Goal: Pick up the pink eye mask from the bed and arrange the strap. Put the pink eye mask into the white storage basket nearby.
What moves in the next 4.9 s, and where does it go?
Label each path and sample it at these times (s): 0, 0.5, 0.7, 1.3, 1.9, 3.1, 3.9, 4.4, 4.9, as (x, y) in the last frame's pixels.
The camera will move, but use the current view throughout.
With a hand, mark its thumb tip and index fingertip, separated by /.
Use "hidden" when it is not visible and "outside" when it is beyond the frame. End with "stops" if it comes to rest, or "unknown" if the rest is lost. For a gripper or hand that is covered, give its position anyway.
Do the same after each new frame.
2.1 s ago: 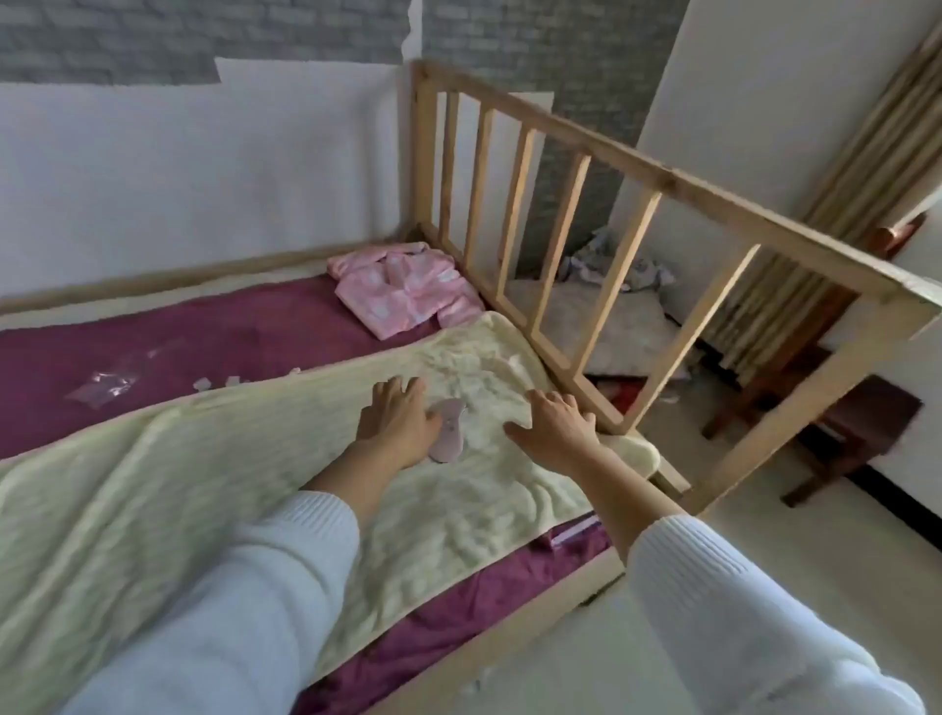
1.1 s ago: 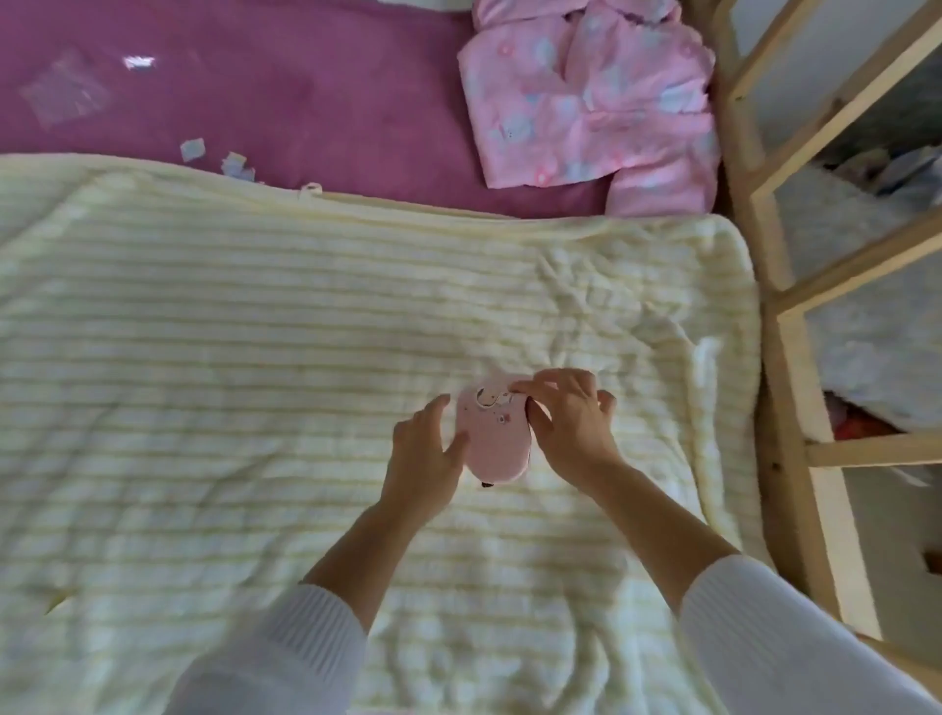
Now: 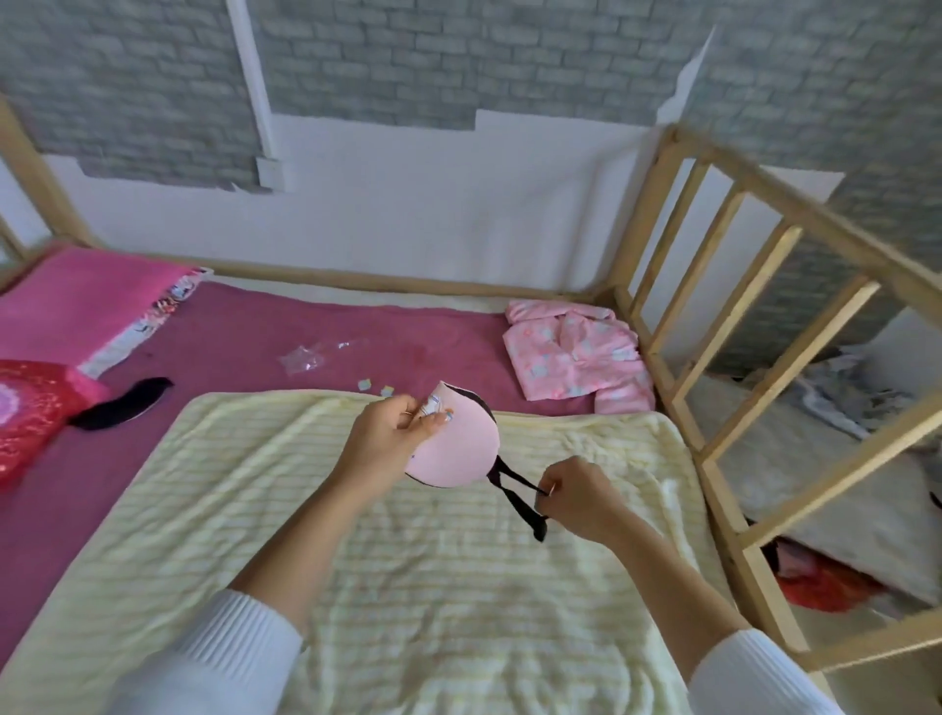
pink eye mask: (455, 439) (460, 419) (474, 408) (482, 394) (484, 460) hidden hidden hidden hidden
left hand: (445, 413)/(423, 429) (426, 401)/(411, 430) (441, 390)/(418, 421) (444, 379)/(422, 409) (427, 424)/(420, 405) unknown
right hand: (544, 505)/(539, 510) (626, 390)/(600, 362) (583, 409)/(573, 403) (587, 348)/(545, 320) (475, 436)/(484, 437) unknown

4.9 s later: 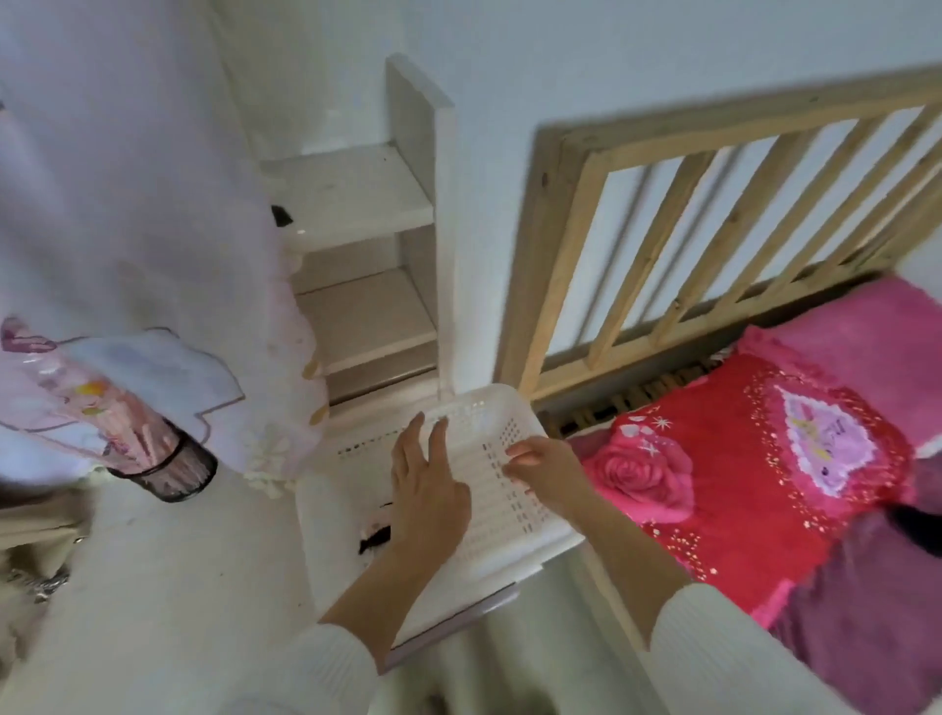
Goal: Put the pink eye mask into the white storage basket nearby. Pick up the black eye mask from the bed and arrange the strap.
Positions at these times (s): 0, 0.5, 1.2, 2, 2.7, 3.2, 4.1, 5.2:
black and lavender eye mask: (918, 528) (918, 528) (918, 528) outside outside outside outside (910, 661)
left hand: (453, 481)/(439, 419) (828, 503)/(832, 463) (870, 512)/(875, 482) (912, 489)/(895, 495) outside outside outside (861, 650)/(874, 654)
right hand: (503, 470)/(506, 457) (911, 554)/(911, 548) outside outside outside outside outside outside

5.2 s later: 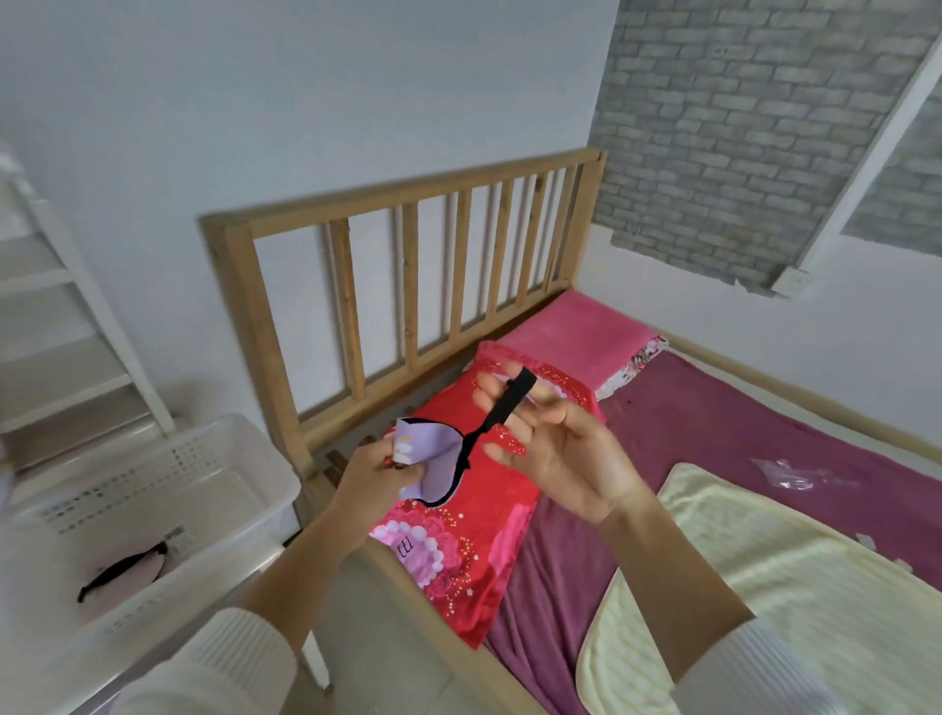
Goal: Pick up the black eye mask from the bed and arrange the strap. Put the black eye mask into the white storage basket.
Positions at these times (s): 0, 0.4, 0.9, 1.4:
black and lavender eye mask: (431, 460) (405, 459) (331, 465) (262, 464)
left hand: (417, 470)/(413, 464) (398, 470)/(377, 477) (322, 422)/(324, 425) (197, 428)/(206, 434)
right hand: (523, 412)/(492, 373) (433, 441)/(433, 436) (346, 460)/(355, 454) (276, 441)/(291, 445)

